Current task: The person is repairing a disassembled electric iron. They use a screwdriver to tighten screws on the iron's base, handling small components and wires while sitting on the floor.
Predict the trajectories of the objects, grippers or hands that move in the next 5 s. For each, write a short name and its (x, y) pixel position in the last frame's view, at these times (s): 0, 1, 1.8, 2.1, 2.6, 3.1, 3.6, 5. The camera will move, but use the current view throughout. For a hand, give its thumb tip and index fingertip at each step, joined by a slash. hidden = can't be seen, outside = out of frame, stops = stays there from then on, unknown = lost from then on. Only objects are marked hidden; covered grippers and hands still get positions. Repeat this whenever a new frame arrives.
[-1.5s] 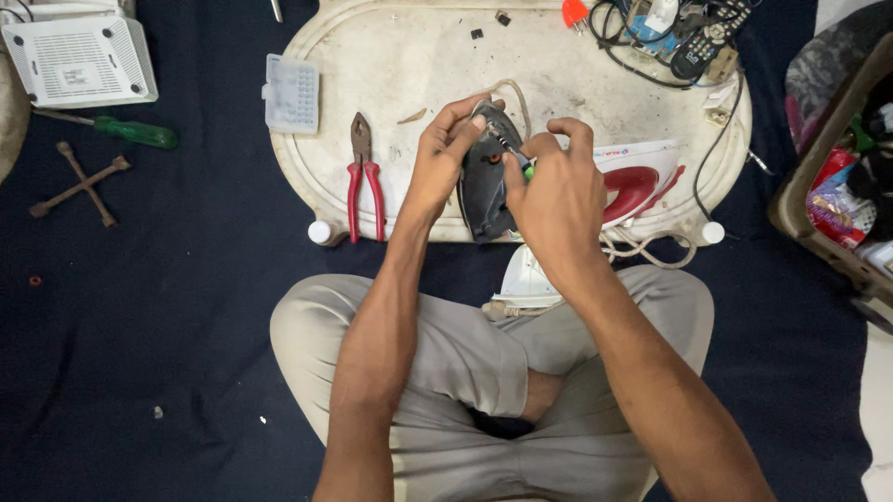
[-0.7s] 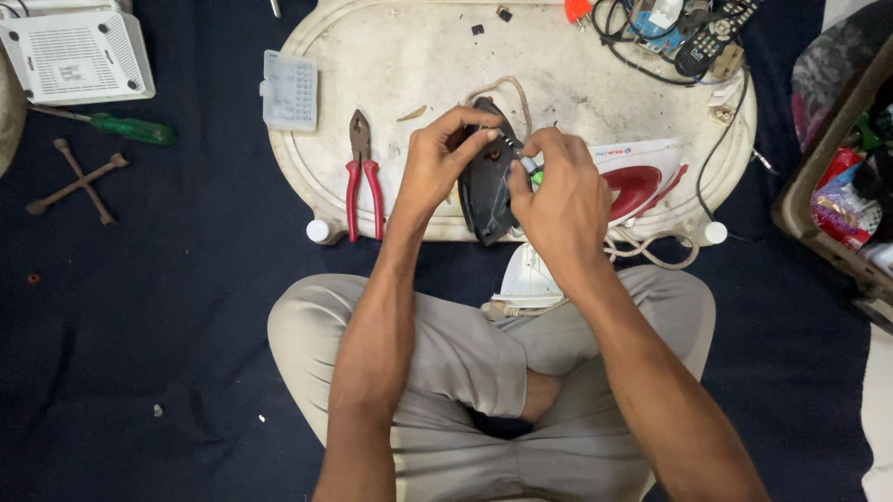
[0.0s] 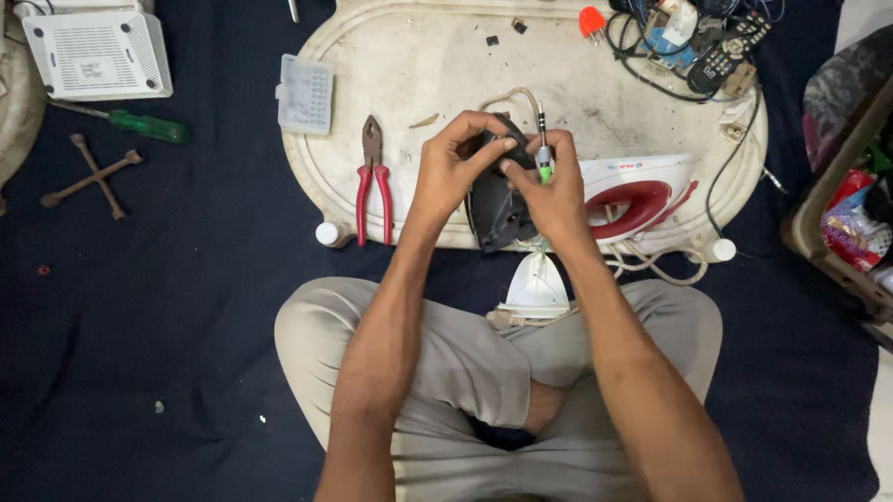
dark grey iron base: (498, 188) (509, 186) (512, 184) (511, 183) (513, 184) (515, 182) (511, 181) (518, 178)
light green precision screwdriver: (544, 156) (557, 159) (559, 159) (560, 159) (564, 158) (563, 159) (554, 163) (553, 169)
small metal screw: hidden hidden (452, 203) (452, 203) (466, 182) (484, 155) (520, 139) hidden
left hand: (507, 146)/(502, 130) (485, 137)/(477, 129) (422, 199)/(426, 199) (423, 192)/(425, 191) (459, 202)/(461, 197) (483, 162)/(478, 159) (510, 148)/(511, 133) (514, 145)/(516, 129)
right hand: (505, 165)/(532, 150) (514, 158)/(554, 137) (517, 159)/(555, 143) (517, 152)/(558, 136) (518, 159)/(558, 145) (518, 163)/(556, 146) (514, 166)/(553, 144) (513, 170)/(553, 146)

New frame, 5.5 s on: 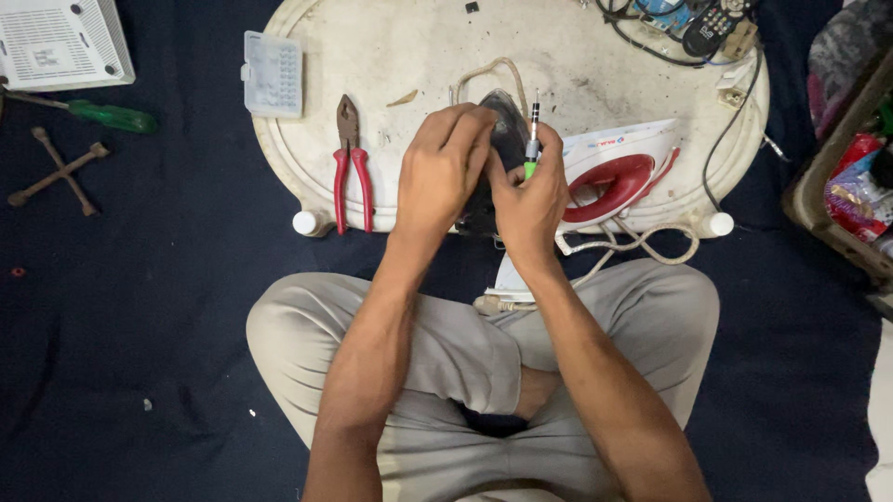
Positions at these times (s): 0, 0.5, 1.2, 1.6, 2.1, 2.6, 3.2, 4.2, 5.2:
light green precision screwdriver: (532, 149) (533, 148) (542, 147) (541, 148) (543, 151) (542, 150) (543, 152) (521, 194) (526, 182)
left hand: (486, 133)/(486, 114) (484, 138)/(489, 116) (498, 131)/(482, 111) (506, 129)/(489, 119) (491, 132)/(492, 115) stops
right hand: (490, 151)/(534, 124) (488, 152)/(530, 125) (492, 148)/(534, 122) (502, 147)/(535, 118) (496, 148)/(540, 124) (497, 147)/(536, 124) (507, 145)/(532, 123) (515, 174)/(515, 159) (532, 163)/(525, 167)

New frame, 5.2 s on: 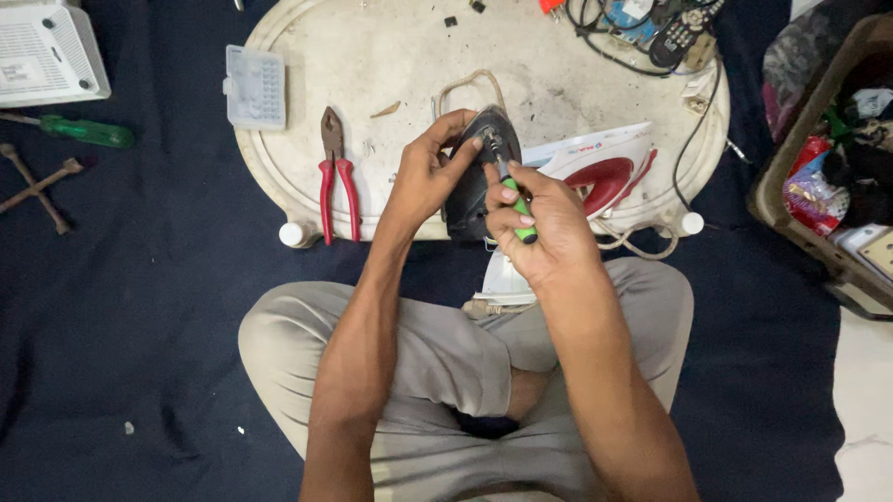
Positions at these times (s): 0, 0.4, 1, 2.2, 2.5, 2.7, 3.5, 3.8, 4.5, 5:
right hand: (514, 168)/(508, 171) (503, 165)/(499, 167) (496, 161)/(494, 167) (515, 161)/(491, 172) (509, 161)/(499, 166) (516, 163)/(488, 167) (519, 160)/(496, 170) (504, 163)/(504, 166) (519, 166)/(498, 173) (520, 159)/(507, 169)

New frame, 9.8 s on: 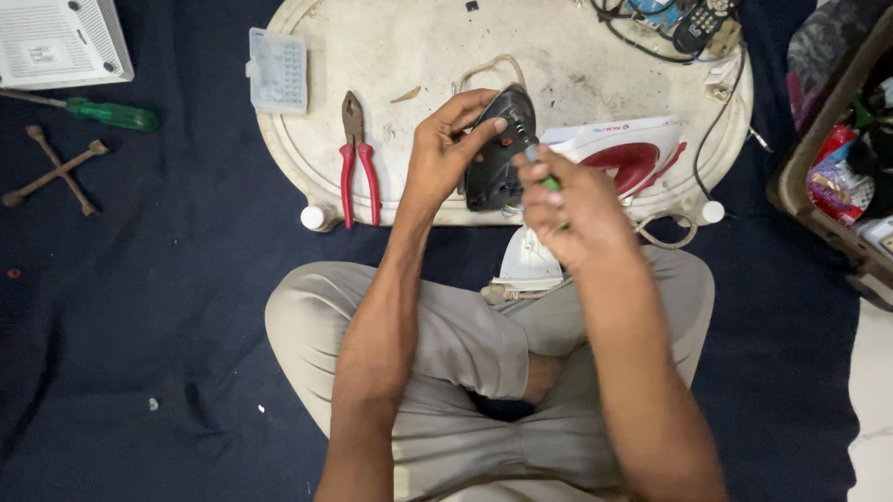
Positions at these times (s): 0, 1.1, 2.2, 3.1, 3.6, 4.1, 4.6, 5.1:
dark grey iron base: (500, 151) (502, 147) (503, 147) (514, 132) (511, 126) stops
light green precision screwdriver: (544, 174) (535, 155) (568, 151) (556, 104) stops
left hand: (500, 125)/(496, 92) (502, 120)/(497, 92) (500, 125)/(497, 88) (537, 166)/(483, 99) (536, 169)/(474, 108) (536, 163)/(478, 98) stops
right hand: (538, 143)/(520, 155) (525, 155)/(545, 156) (536, 147)/(551, 137) (543, 108)/(538, 105) (540, 105)/(533, 108) (539, 106)/(530, 108) (540, 106)/(533, 105) (543, 115)/(534, 113)

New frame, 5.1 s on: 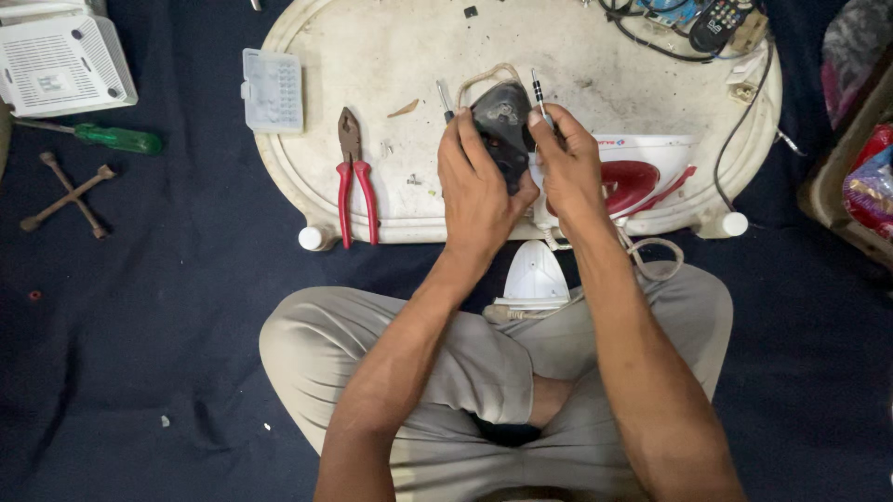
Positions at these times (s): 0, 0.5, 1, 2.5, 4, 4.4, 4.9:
light green precision screwdriver: (546, 114) (556, 102) (562, 105) (558, 133) (553, 126) stops
left hand: (523, 176)/(464, 110) (529, 175)/(466, 96) (538, 173)/(478, 99) (507, 144)/(490, 105) (501, 135)/(489, 101) (500, 132)/(479, 91) (496, 133)/(479, 93)
right hand: (536, 125)/(528, 122) (543, 109)/(534, 105) (553, 109)/(540, 107) (532, 134)/(542, 104) (526, 130)/(535, 103) (526, 128)/(533, 103) (522, 127)/(525, 108)

